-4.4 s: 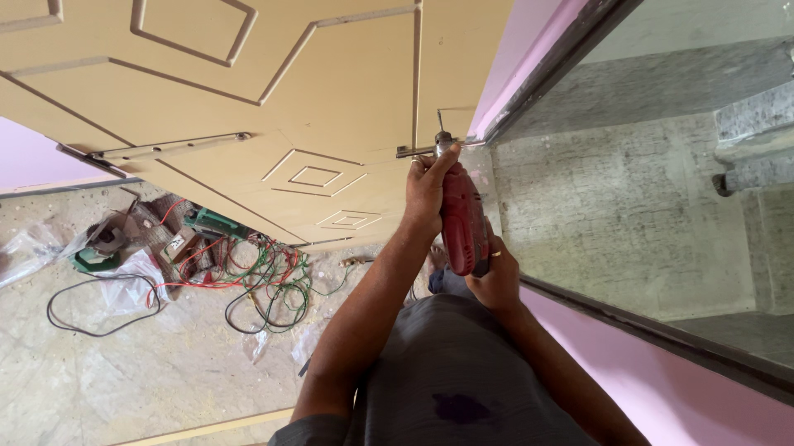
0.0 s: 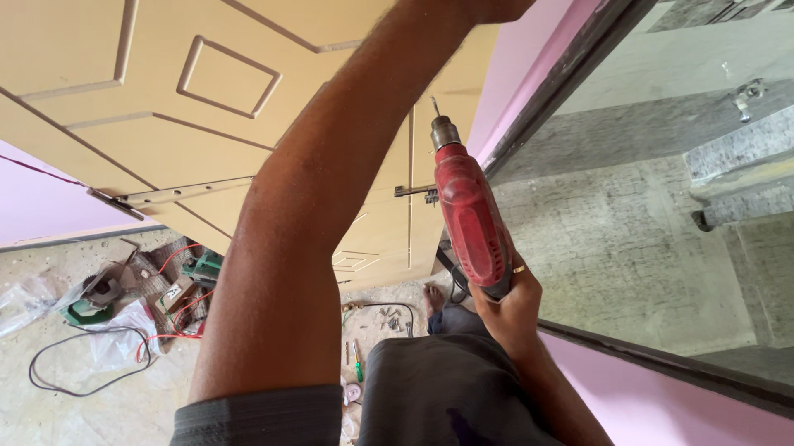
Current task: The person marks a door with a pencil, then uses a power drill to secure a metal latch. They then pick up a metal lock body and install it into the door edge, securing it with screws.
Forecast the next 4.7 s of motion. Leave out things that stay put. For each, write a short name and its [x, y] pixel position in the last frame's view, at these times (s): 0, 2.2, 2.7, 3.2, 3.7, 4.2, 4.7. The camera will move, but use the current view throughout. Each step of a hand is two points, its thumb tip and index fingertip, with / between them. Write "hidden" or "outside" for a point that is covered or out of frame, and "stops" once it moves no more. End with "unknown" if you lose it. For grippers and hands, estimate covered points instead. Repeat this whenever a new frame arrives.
red power drill: [469, 213] [450, 182] [460, 216] [522, 354] [509, 398] [490, 420] [470, 390]
right hand: [470, 273]/[486, 243] [462, 237]/[485, 190] [480, 278]/[505, 230] [530, 401]/[549, 381] [525, 427]/[531, 407] [505, 441]/[509, 416] [476, 401]/[478, 385]

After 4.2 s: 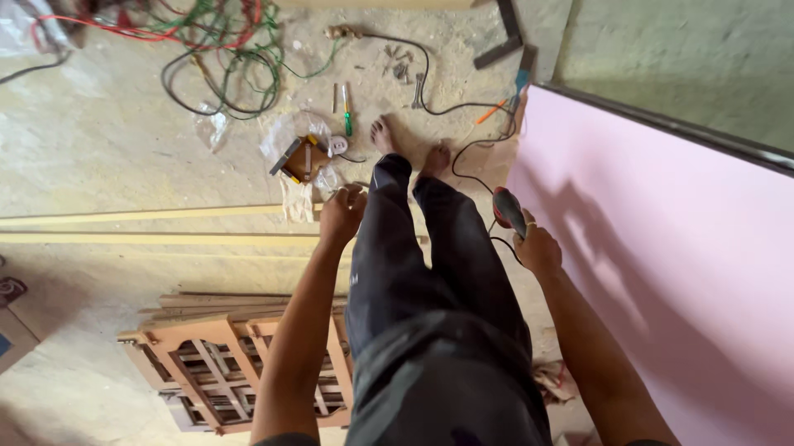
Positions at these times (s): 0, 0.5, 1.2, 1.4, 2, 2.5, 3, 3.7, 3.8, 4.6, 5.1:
red power drill: [507, 209] [480, 169] [477, 163] [480, 159] [479, 142] stops
small metal screws: hidden hidden hidden hidden [399, 63] [431, 161] [438, 169] [426, 175] stops
left hand: [361, 192]/[357, 187] [372, 109]/[367, 104] [398, 56]/[395, 53] [402, 59]/[398, 56] [409, 69]/[406, 61] [432, 160]/[433, 159] [436, 165]/[435, 173] [407, 134]/[439, 141] [407, 135]/[438, 141] [406, 134]/[433, 143] [401, 131]/[429, 141]
right hand: [515, 232]/[527, 209] [482, 182]/[489, 166] [488, 169]/[493, 160] [494, 163]/[492, 151] [479, 141]/[484, 132] [437, 157]/[433, 152] [440, 167]/[441, 161] [435, 175]/[437, 178] [434, 177]/[438, 178] [425, 168]/[432, 166] [425, 170]/[435, 170]

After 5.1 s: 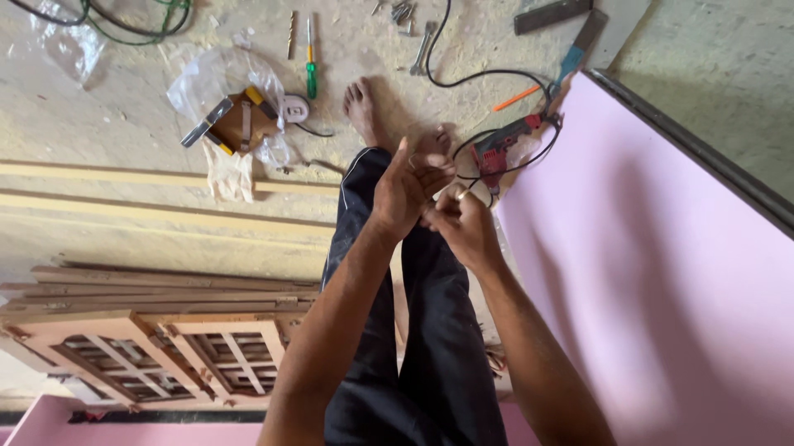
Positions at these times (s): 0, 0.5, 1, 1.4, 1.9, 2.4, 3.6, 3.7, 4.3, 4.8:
small metal screws: [428, 208] [432, 205] [442, 180] [422, 203] [421, 221] [430, 209] [432, 202] [430, 202] [457, 180] hidden
left hand: [400, 141]/[440, 163] [412, 153]/[438, 163] [434, 171]/[438, 183] [414, 146]/[433, 153] [413, 149]/[435, 148] [414, 148]/[432, 155] [414, 146]/[433, 145] [414, 144]/[433, 147] [447, 177]/[446, 178] [303, 169]/[303, 163]
right hand: [429, 207]/[443, 211] [433, 202]/[445, 206] [450, 186]/[457, 179] [427, 211]/[428, 200] [432, 220]/[430, 216] [433, 213]/[449, 212] [431, 209]/[447, 211] [433, 204]/[450, 209] [468, 179]/[458, 168] [458, 203]/[466, 223]

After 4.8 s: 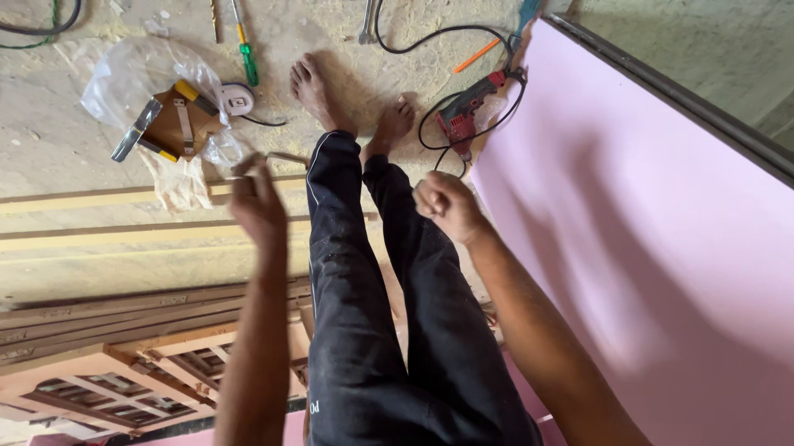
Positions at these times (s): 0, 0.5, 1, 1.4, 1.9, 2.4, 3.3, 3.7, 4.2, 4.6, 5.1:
red power drill: [463, 113] [456, 110] [454, 152] [445, 174] [447, 152] [465, 157] stops
steel door handle: [185, 124] [185, 124] [198, 119] [208, 114] [220, 109] [225, 176] [381, 275] [360, 350] [321, 298] [344, 301] [292, 441]
steel door handle: [287, 157] [287, 157] [287, 157] [287, 157] [287, 157] [287, 157] [287, 157] [287, 157] [287, 157] [303, 161] [410, 299]
left hand: [261, 164]/[259, 157] [187, 154]/[175, 156] [180, 142]/[158, 140] [175, 141]/[161, 148] [218, 137]/[200, 140] [210, 196]/[204, 193] [392, 280]/[396, 290] [386, 334]/[390, 334] [345, 294]/[351, 299] [360, 308]/[365, 313] [321, 353]/[314, 351]
right hand: [433, 176]/[444, 196] [478, 95]/[478, 76] [484, 153]/[485, 156] [473, 169]/[472, 169] [436, 128]/[440, 124] [420, 70]/[410, 79] [461, 222]/[467, 218] [419, 195]/[429, 192] [329, 178]/[336, 165] [314, 165]/[319, 156] [416, 291]/[433, 298]

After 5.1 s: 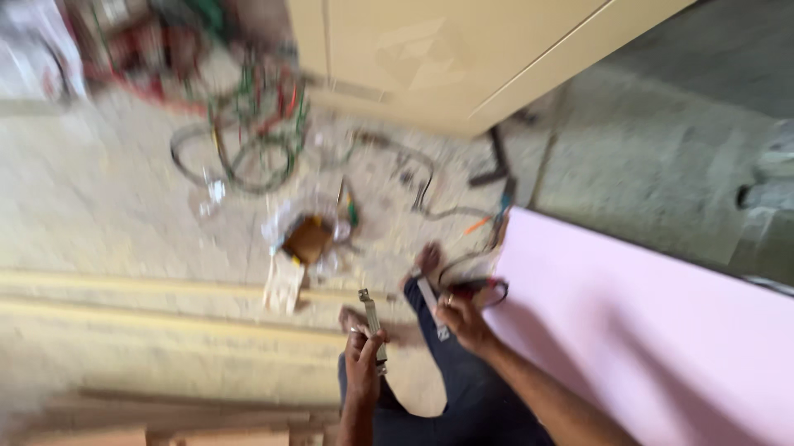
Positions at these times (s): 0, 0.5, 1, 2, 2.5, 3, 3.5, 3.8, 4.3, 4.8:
steel door handle: [373, 327] hidden hidden [629, 104] [624, 103] [638, 99] [637, 103] [638, 105] [658, 102] [669, 95]
steel door handle: [432, 305] [478, 274] [524, 241] [660, 143] [652, 143] [680, 134] [684, 134] [679, 136] [695, 137] [711, 125]
left hand: [378, 334]/[373, 336] [474, 240]/[471, 239] [489, 212]/[480, 212] [647, 147]/[624, 141] [641, 143]/[620, 139] [652, 143]/[638, 137] [652, 149]/[635, 140] [648, 152]/[627, 151] [673, 149]/[656, 144] [687, 140]/[668, 134]
right hand: [435, 309]/[445, 319] [482, 267]/[490, 270] [500, 250]/[493, 251] [696, 144]/[678, 126] [720, 145]/[680, 123] [723, 118]/[671, 117] [708, 129]/[678, 123] [689, 135]/[665, 125] [697, 133]/[673, 125] [710, 108]/[698, 83]

